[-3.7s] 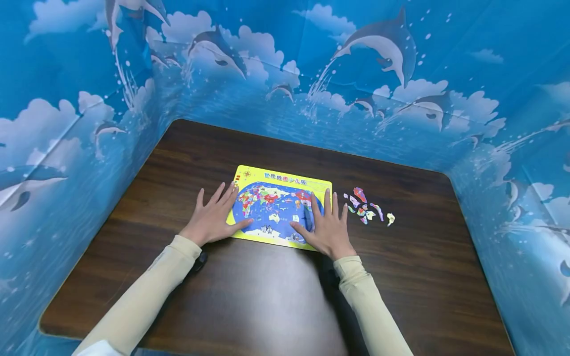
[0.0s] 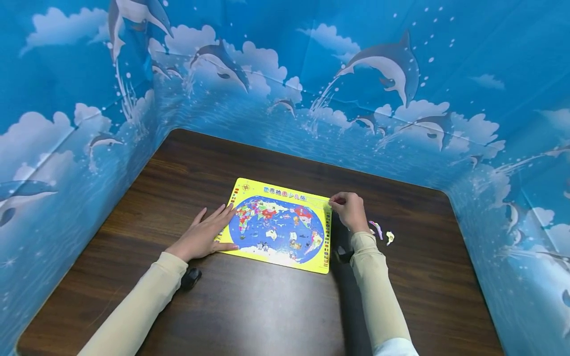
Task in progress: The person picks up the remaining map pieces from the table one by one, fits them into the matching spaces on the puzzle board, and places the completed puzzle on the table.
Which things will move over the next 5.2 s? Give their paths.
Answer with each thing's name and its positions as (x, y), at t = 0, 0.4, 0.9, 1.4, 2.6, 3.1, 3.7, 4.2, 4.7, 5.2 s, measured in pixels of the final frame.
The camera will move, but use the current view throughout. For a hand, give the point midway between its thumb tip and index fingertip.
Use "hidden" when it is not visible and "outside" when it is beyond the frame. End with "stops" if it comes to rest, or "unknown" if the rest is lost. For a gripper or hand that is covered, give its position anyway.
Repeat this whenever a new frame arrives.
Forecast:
tiny lilac map piece: (330, 204) (297, 208) (293, 209) (292, 208) hidden hidden hidden hidden hidden hidden
large red map piece: (359, 210) (359, 210) (359, 210) (359, 210) (359, 210) (359, 209) (358, 208) (357, 199) (314, 209) (304, 211)
right hand: (323, 204) (294, 207) (287, 209) (286, 209) (351, 221) (355, 213) (355, 213) (350, 204) (318, 208) (304, 211)

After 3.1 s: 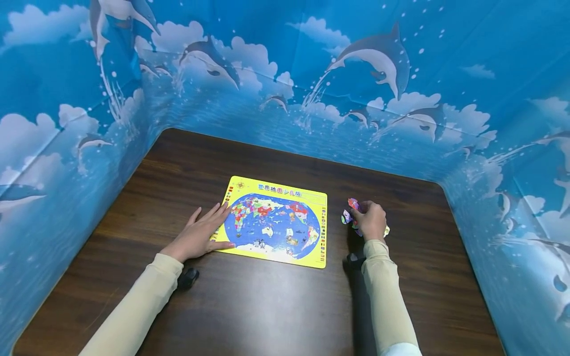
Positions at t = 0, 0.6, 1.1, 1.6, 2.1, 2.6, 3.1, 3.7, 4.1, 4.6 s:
large red map piece: (354, 204) (353, 203) (352, 194) (309, 205) (299, 208) stops
right hand: (350, 208) (350, 208) (345, 199) (312, 205) (299, 207) (297, 208) (294, 209) (294, 209) (302, 203) (346, 217)

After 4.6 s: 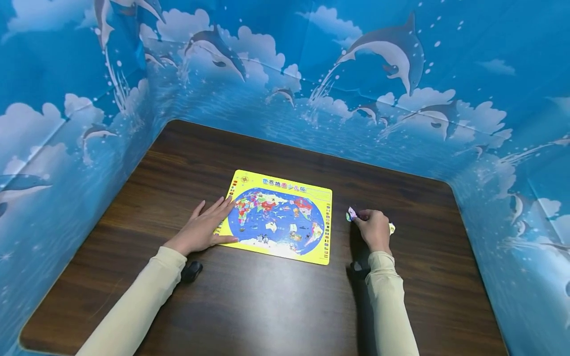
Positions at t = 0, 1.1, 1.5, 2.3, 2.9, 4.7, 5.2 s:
purple and white map piece: (352, 213) (343, 203) (313, 212) (306, 211) stops
right hand: (351, 215) (340, 207) (311, 212) (304, 212) (299, 211) (343, 219) (341, 218)

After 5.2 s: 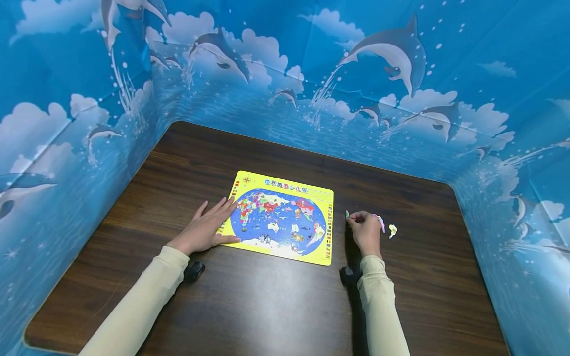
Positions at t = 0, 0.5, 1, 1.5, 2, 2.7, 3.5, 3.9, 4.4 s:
small green map piece: (347, 215) (330, 213) (312, 218) stops
right hand: (343, 219) (324, 215) (307, 217) (304, 217) (304, 213) (304, 212) (302, 212) (302, 213) (318, 211)

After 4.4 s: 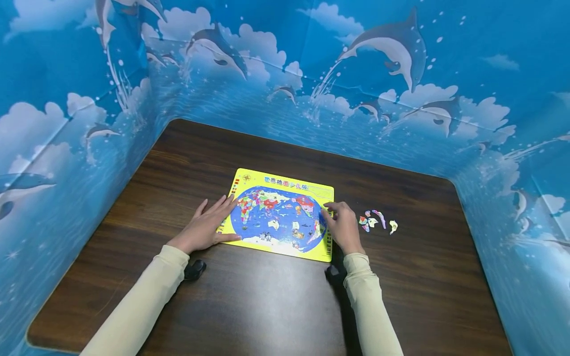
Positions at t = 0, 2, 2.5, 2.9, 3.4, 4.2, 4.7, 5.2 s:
long curved purple map piece: (381, 217) (379, 219) (376, 219) (376, 219) (376, 221) (381, 222) (340, 223) (319, 231)
right hand: (318, 209) (375, 222) (372, 220) (370, 221) (371, 223) (374, 222) (338, 217) (316, 226)

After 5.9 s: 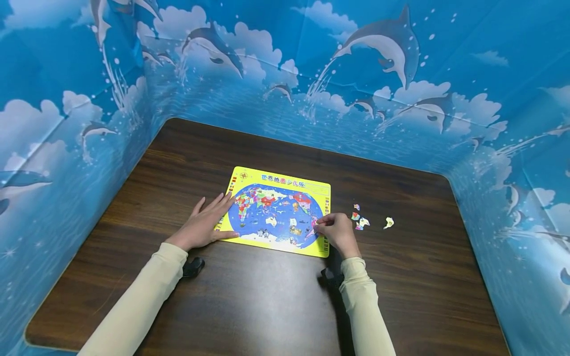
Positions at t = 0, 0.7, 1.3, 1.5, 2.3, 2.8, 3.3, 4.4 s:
small pink and purple map piece: (356, 207) (356, 207) (356, 207) (356, 207) (355, 207) (357, 209) (357, 208) (318, 211)
right hand: (310, 226) (307, 228) (306, 228) (306, 228) (350, 206) (351, 208) (352, 208) (312, 211)

